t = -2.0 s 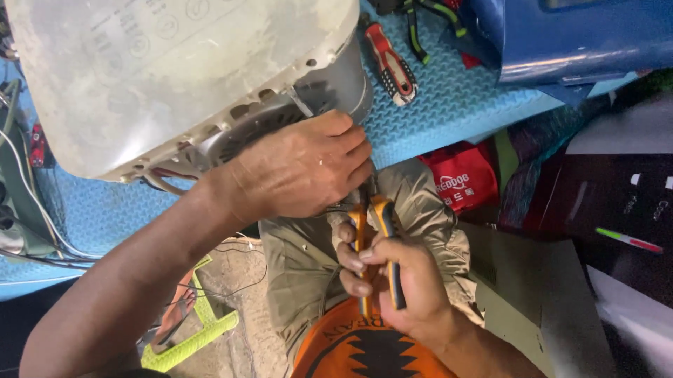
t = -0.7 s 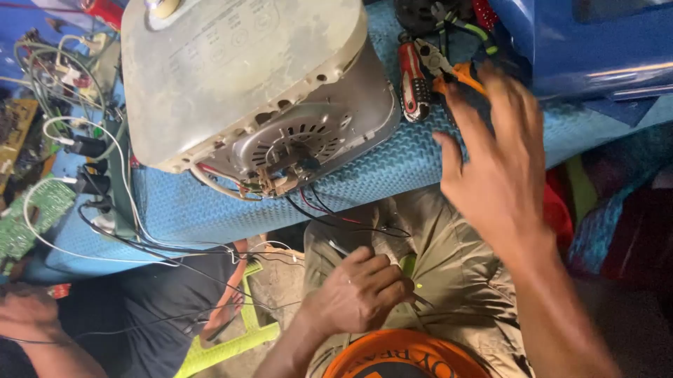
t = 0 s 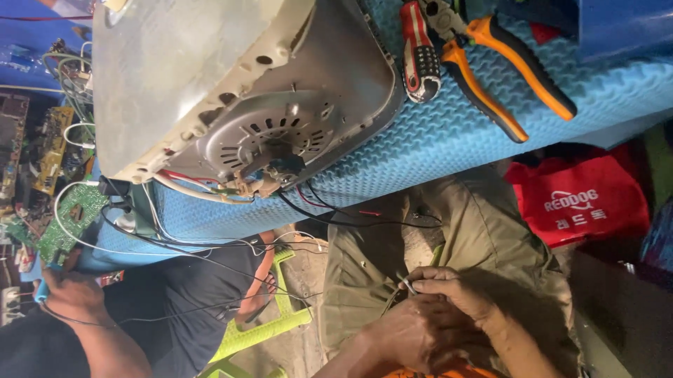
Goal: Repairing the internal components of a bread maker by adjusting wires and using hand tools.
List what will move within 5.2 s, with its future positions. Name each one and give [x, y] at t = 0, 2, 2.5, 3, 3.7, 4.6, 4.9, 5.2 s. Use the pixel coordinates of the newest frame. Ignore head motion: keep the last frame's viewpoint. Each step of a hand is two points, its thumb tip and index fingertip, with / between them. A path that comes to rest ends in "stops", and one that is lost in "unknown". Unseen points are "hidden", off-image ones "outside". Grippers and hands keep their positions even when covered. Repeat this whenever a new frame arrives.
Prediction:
bread maker with cream top and metal body: [237, 89] [237, 89] [237, 89] [237, 89] [237, 89] [213, 74] [212, 81] [225, 83]
long metal screwdriver shaft: [412, 292] [426, 272] [421, 271] [418, 272] [258, 247] [169, 214] [180, 211] [198, 203]
right hand: [414, 285]/[407, 285] [420, 274]/[409, 261] [413, 272]/[414, 251] [416, 276]/[416, 254] [282, 281]/[256, 243] [194, 243]/[160, 199] [206, 230]/[163, 200] [219, 214]/[179, 195]

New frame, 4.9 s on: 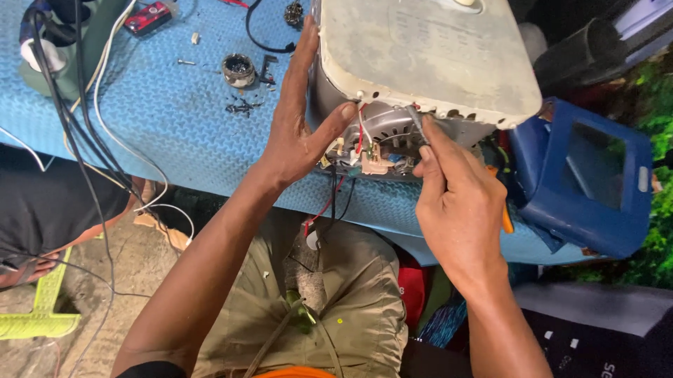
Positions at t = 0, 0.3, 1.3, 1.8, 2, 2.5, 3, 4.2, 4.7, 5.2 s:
bread maker with cream top and metal body: [419, 73] [421, 81] [420, 69] [421, 69] [421, 69] [421, 69] [415, 66] [398, 68] [398, 65] [389, 70]
long metal screwdriver shaft: [426, 139] [421, 141] [430, 158] [392, 166] [480, 189] [579, 118] [558, 103] [550, 82] [551, 83] [578, 113]
right hand: [426, 162]/[429, 124] [421, 157]/[427, 128] [447, 193]/[439, 155] [398, 184]/[395, 155] [461, 168]/[476, 156] [538, 122]/[555, 105] [503, 116]/[536, 88] [514, 94]/[529, 63] [517, 93]/[530, 63] [530, 118]/[563, 92]

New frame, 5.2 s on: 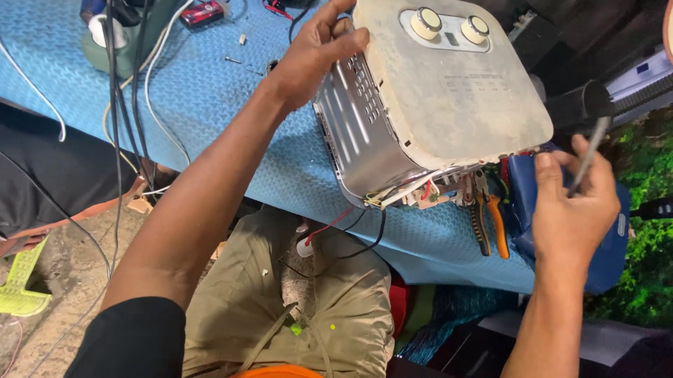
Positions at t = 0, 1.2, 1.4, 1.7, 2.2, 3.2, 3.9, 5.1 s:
bread maker with cream top and metal body: [429, 100] [432, 103] [432, 103] [434, 102] [431, 108] [424, 112] [501, 142] [505, 148]
long metal screwdriver shaft: [586, 160] [551, 161] [531, 180] [494, 195] [496, 200] [469, 206] [448, 217] [498, 221]
left hand: [361, 40]/outside [357, 79]/[349, 19] [354, 70]/[355, 24] [369, 95]/[343, 26] [380, 104]/[349, 34] [378, 102]/[349, 33] [452, 160]/[485, 93] [487, 188]/[489, 150]
right hand: [546, 158]/[574, 141] [535, 173]/[559, 150] [530, 197]/[538, 168] [502, 214]/[502, 185] [535, 220]/[503, 197] [481, 229]/[474, 205] [451, 234]/[445, 215] [503, 249]/[511, 219]

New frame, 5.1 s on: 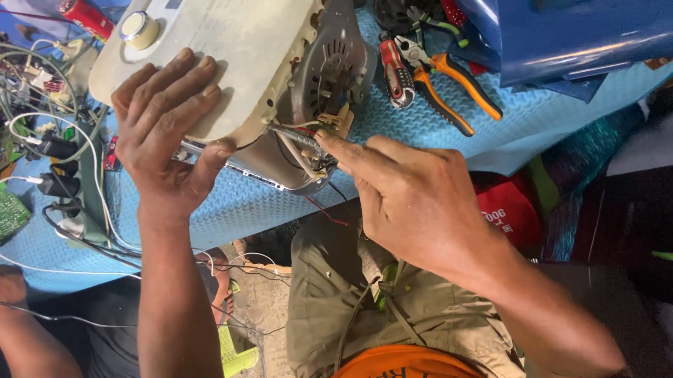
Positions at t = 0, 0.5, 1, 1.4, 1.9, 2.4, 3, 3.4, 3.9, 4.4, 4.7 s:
bread maker with cream top and metal body: [237, 73] [241, 72] [245, 69] [240, 68] [211, 75] [206, 64] [205, 67] [203, 75] [237, 91] stops
long metal screwdriver shaft: [316, 145] [352, 104] [343, 90] [318, 79] [307, 72] [312, 67] [302, 70] [327, 78] [373, 181] [346, 182] [327, 182]
left hand: [228, 147]/[220, 96] [232, 142]/[222, 104] [246, 137]/[236, 98] [243, 135]/[233, 96] [248, 140]/[219, 71] [238, 134]/[220, 67] [227, 138]/[214, 73] [219, 149]/[212, 79] [327, 217]/[312, 205] [344, 202]/[358, 203] [332, 178]/[348, 188]
right hand: [361, 161]/[324, 131] [388, 130]/[364, 96] [368, 103]/[343, 74] [361, 89]/[320, 67] [377, 67]/[367, 83] [364, 67]/[324, 57] [360, 76]/[371, 89] [380, 79]/[334, 66] [382, 201]/[373, 193] [405, 182]/[404, 161] [418, 105]/[444, 84]

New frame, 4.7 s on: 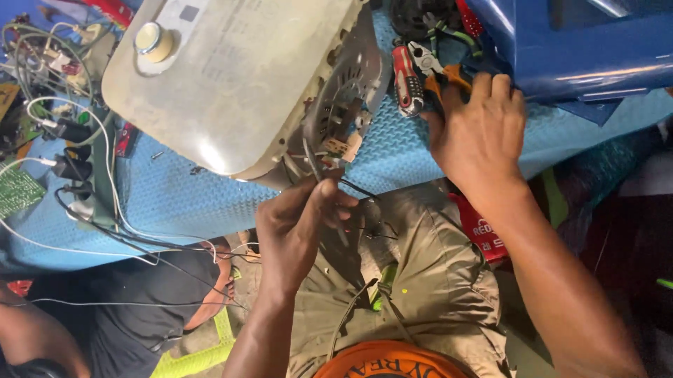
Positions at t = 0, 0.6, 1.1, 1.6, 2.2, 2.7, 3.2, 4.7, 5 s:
orange and black pliers: [447, 80] [447, 182] [469, 243] [492, 259] [568, 306] [561, 274] [510, 258] [563, 298] [482, 239]
long metal screwdriver shaft: [326, 189] [331, 193] [354, 203] [357, 197] [361, 188] [379, 193] [376, 181] stops
left hand: [331, 186]/[347, 196] [333, 180]/[345, 177] [341, 177]/[353, 186] [339, 169]/[347, 184] [337, 160]/[349, 174] [363, 176]/[369, 180] [358, 164]/[363, 167] [352, 163]/[360, 167] [353, 166]/[360, 167]
right hand: [424, 114]/[451, 94] [449, 210]/[479, 166] [441, 277]/[460, 221] [454, 275]/[513, 245] [527, 297]/[529, 292] [513, 258]/[608, 299] [467, 253]/[553, 258] [512, 287]/[502, 298] [449, 241]/[496, 231]

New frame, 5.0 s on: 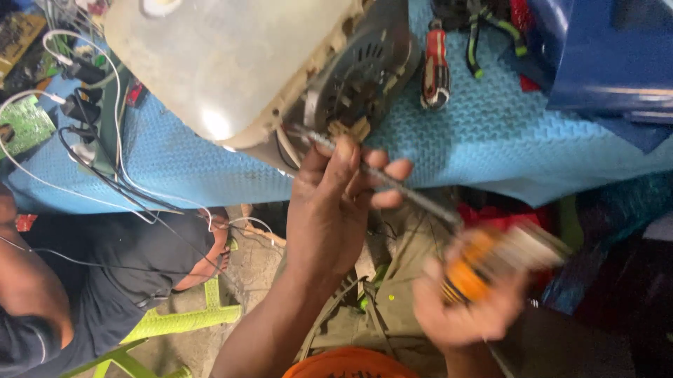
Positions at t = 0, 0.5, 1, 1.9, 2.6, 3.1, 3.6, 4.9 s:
orange and black pliers: [484, 262] [493, 274] [554, 347] [544, 329] [550, 332] [488, 255] [483, 244] [518, 302]
long metal screwdriver shaft: [379, 175] [388, 175] [385, 170] [378, 168] [379, 166] [374, 177] [375, 170] [386, 158]
left hand: [354, 151]/[363, 155] [358, 150]/[367, 151] [357, 147]/[360, 150] [348, 144]/[357, 146] [345, 132]/[355, 132] [358, 147]/[361, 160] [360, 149]/[369, 155] [370, 133]/[377, 140]
right hand: [446, 256]/[501, 257] [448, 266]/[518, 254] [489, 306]/[495, 304] [496, 274]/[490, 286] [494, 284]/[490, 292] [443, 248]/[528, 248] [443, 246]/[517, 236] [469, 272]/[472, 302]

